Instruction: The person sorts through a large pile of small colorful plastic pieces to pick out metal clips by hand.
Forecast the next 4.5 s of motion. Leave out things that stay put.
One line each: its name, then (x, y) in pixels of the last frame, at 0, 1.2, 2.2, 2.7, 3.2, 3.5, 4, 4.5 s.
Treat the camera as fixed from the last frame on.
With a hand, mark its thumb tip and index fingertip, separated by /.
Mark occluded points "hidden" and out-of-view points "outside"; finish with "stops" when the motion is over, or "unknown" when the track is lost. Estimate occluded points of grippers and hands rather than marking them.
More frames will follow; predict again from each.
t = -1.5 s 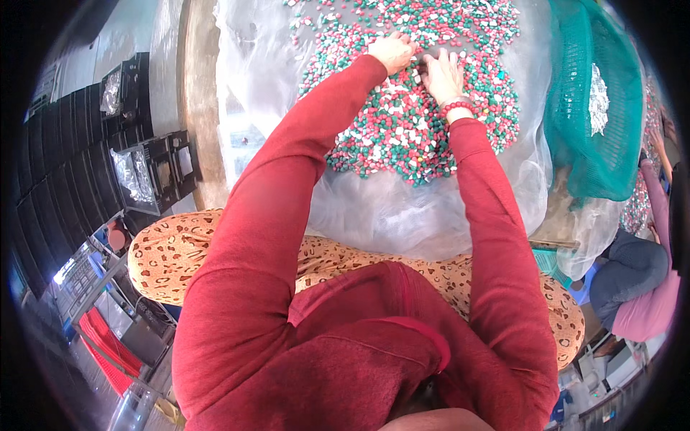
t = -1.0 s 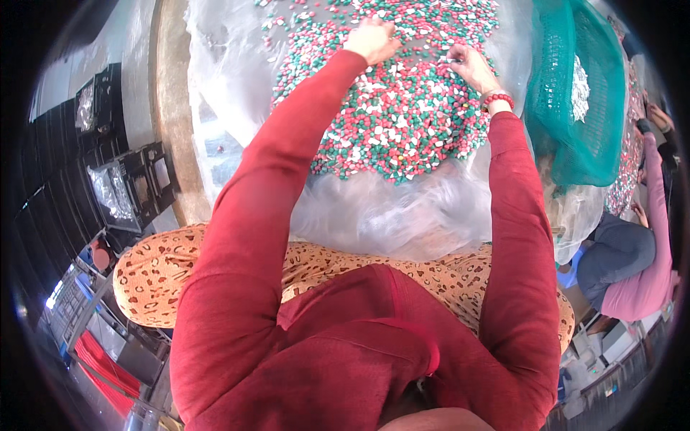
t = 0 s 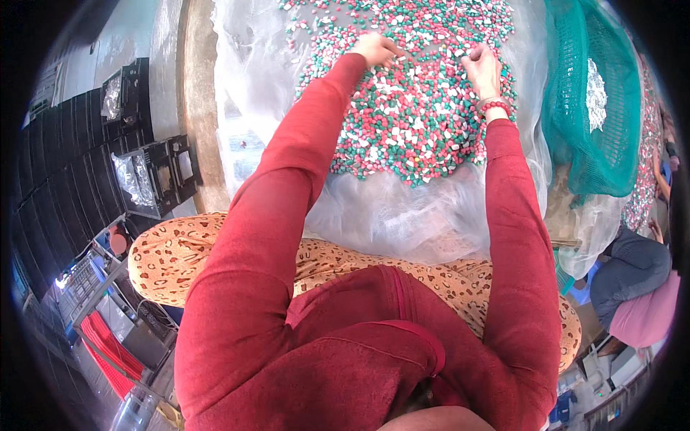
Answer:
bunch of silver metal clips: hidden (464, 114) (483, 112) hidden hidden hidden (459, 128) hidden
left hand: (391, 56)/(398, 54) (409, 21)/(393, 13) (406, 26)/(432, 8) (409, 118)/(416, 114) (399, 98)/(400, 97) (371, 59)/(375, 62) (366, 95)/(365, 102) (376, 89)/(370, 84)
right hand: (466, 58)/(473, 54) (479, 103)/(471, 93) (496, 99)/(489, 92) (501, 119)/(496, 121) (422, 126)/(428, 117) (425, 118)/(430, 118) (468, 113)/(463, 112) (453, 110)/(450, 109)

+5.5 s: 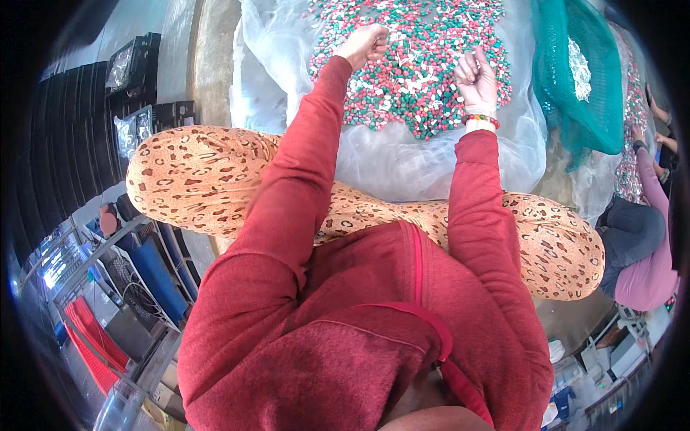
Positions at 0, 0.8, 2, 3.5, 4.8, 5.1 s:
bunch of silver metal clips: hidden (369, 49) hidden hidden (361, 36) (367, 35)
left hand: (389, 31)/(384, 38) (382, 35)/(392, 47) (388, 76)/(379, 70) (391, 60)/(378, 60) (367, 26)/(380, 26) (395, 37)/(380, 41)
right hand: (480, 51)/(476, 53) (431, 103)/(440, 108) (467, 73)/(468, 80) (419, 100)/(428, 105) (418, 60)/(416, 61) (426, 66)/(430, 64)

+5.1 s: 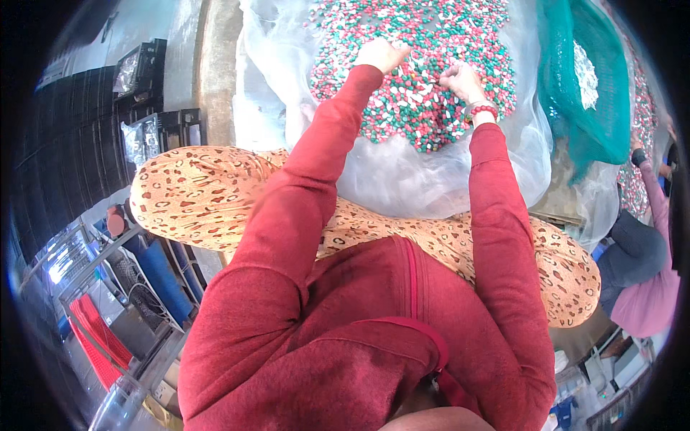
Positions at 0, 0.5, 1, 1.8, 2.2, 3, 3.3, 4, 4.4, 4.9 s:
bunch of silver metal clips: (377, 48) (388, 45) hidden hidden hidden (367, 39) (370, 39) (376, 38) (373, 29) (369, 16)
left hand: (408, 48)/(393, 52) (397, 32)/(399, 37) (427, 61)/(412, 53) (416, 39)/(415, 38) (399, 58)/(399, 56) (377, 26)/(380, 33) (398, 35)/(401, 37) (387, 23)/(393, 26) (387, 47)/(382, 43) (369, 3)/(373, 8)
right hand: (440, 79)/(445, 76) (433, 76)/(436, 76) (448, 76)/(450, 73) (483, 36)/(477, 44) (436, 53)/(433, 51) (438, 56)/(436, 53) (436, 61)/(438, 61) (409, 51)/(409, 48) (421, 46)/(419, 43) (472, 26)/(468, 36)

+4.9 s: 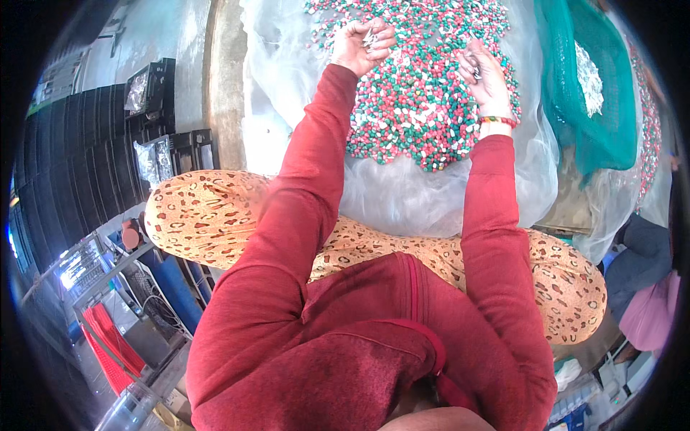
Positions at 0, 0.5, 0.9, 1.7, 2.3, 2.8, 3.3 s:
bunch of silver metal clips: (475, 71) hidden hidden (477, 62) (482, 82) (484, 96) (463, 94)
left hand: (369, 26)/(374, 31) (407, 55)/(392, 49) (378, 23)/(378, 31) (386, 24)/(386, 25) (391, 46)/(387, 46) (419, 42)/(415, 44) (483, 49)/(485, 46)
right hand: (470, 43)/(467, 53) (462, 42)/(461, 60) (431, 71)/(440, 70) (475, 36)/(472, 39) (483, 39)/(481, 51) (501, 82)/(490, 68) (475, 82)/(466, 76)

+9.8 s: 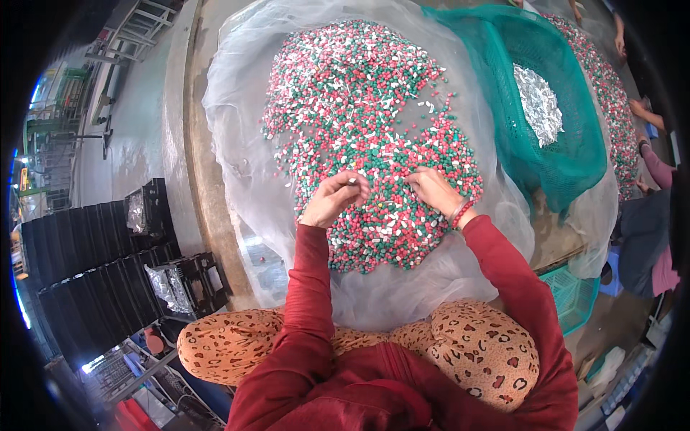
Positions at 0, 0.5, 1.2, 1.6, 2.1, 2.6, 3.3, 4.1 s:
left hand: (357, 190)/(364, 183) (375, 183)/(370, 182) (377, 180)/(371, 176) (375, 187)/(374, 190) (335, 188)/(336, 187) (385, 178)/(377, 177) (369, 193)/(360, 191) (357, 185)/(352, 186)
right hand: (420, 189)/(410, 180) (389, 207)/(389, 200) (417, 181)/(416, 176) (434, 169)/(432, 173) (393, 159)/(395, 156) (437, 163)/(434, 174) (416, 186)/(418, 186) (392, 161)/(400, 160)

